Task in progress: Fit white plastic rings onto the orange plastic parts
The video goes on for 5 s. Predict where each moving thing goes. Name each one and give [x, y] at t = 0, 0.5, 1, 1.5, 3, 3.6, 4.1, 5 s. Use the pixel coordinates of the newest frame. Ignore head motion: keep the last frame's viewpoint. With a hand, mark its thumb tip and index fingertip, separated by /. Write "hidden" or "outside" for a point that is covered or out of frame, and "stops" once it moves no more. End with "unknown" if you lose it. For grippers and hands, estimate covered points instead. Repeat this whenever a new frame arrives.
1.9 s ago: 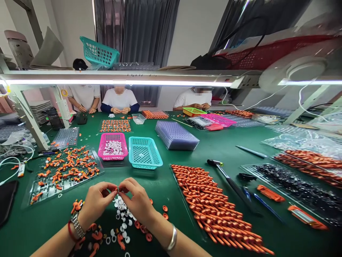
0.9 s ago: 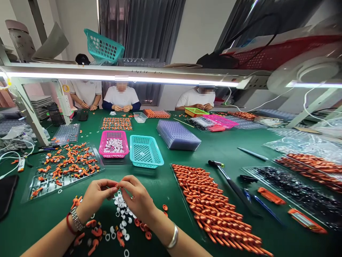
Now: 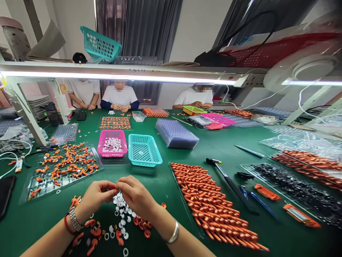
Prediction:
left hand: [121, 191]/[121, 192] [121, 191]/[120, 194] [120, 191]/[121, 191] [120, 191]/[121, 191] [119, 184]/[118, 195] [118, 183]/[115, 199] [118, 185]/[114, 200] [118, 186]/[114, 201]

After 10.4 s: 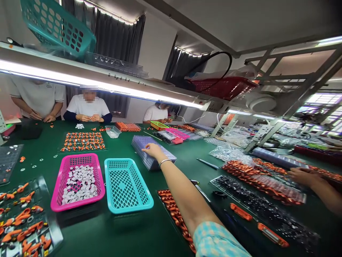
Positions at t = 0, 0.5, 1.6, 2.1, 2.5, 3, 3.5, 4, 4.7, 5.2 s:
clear plastic tray: [154, 148] [154, 149] [222, 233] [221, 241] outside stops
right hand: [145, 148]/[146, 147] [146, 148]/[148, 146] [222, 246]/[205, 241] [188, 239]/[188, 241] outside outside unknown

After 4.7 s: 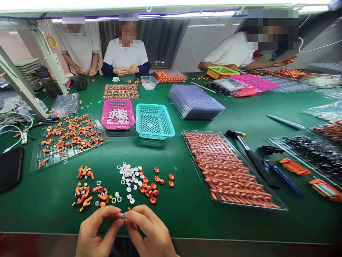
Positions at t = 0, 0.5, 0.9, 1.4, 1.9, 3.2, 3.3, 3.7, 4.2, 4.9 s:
orange plastic earbud part: [130, 221] [136, 222] [128, 216] [126, 218] [128, 228] [136, 217] [137, 217] [139, 229] [137, 234] [136, 228]
white plastic ring: hidden hidden hidden hidden hidden [119, 197] [115, 199] [117, 208] [93, 204] [117, 221]
left hand: [119, 220]/[118, 214] [120, 223]/[121, 217] [121, 220]/[125, 220] [118, 219]/[122, 225] [114, 221]/[121, 226] [115, 194]/[123, 192] [117, 197]/[125, 195] [114, 208]/[122, 207] [94, 206]/[93, 200] [116, 225]/[118, 220]
right hand: [130, 218]/[124, 219] [133, 219]/[130, 227] [128, 212]/[129, 221] [127, 213]/[128, 223] [130, 222]/[134, 232] [128, 213]/[130, 219] [130, 213]/[130, 220] [135, 228]/[132, 232] [136, 233]/[130, 240] [130, 225]/[131, 234]

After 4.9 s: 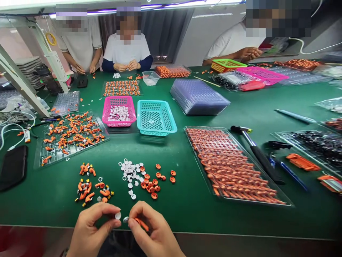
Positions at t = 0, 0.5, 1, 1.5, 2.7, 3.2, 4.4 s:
orange plastic earbud part: [137, 222] [136, 223] [137, 226] [156, 233] [175, 217] [164, 219] [165, 224]
white plastic ring: [118, 216] [123, 221] [125, 226] [142, 228] [163, 214] [153, 215] [154, 226]
orange round cap: hidden hidden hidden hidden [153, 211] [150, 214] [151, 226]
left hand: [118, 219]/[119, 214] [124, 224]/[126, 220] [120, 230]/[121, 220] [144, 230]/[138, 228] [156, 218]/[158, 211] [150, 217]/[154, 218] [157, 228]/[154, 227]
right hand: [131, 220]/[132, 228] [126, 222]/[131, 228] [129, 226]/[129, 228] [150, 230]/[147, 232] [167, 213]/[168, 222] [158, 216]/[162, 223] [156, 227]/[154, 233]

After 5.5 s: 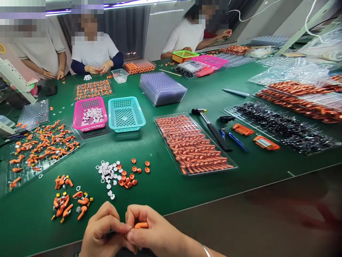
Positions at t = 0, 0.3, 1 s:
orange plastic earbud part: [139, 226] [129, 223] [128, 224]
left hand: [131, 233]/[129, 235] [125, 228]/[120, 222] [127, 229]/[129, 215]
right hand: [125, 239]/[131, 231] [126, 228]/[122, 220] [128, 229]/[130, 217]

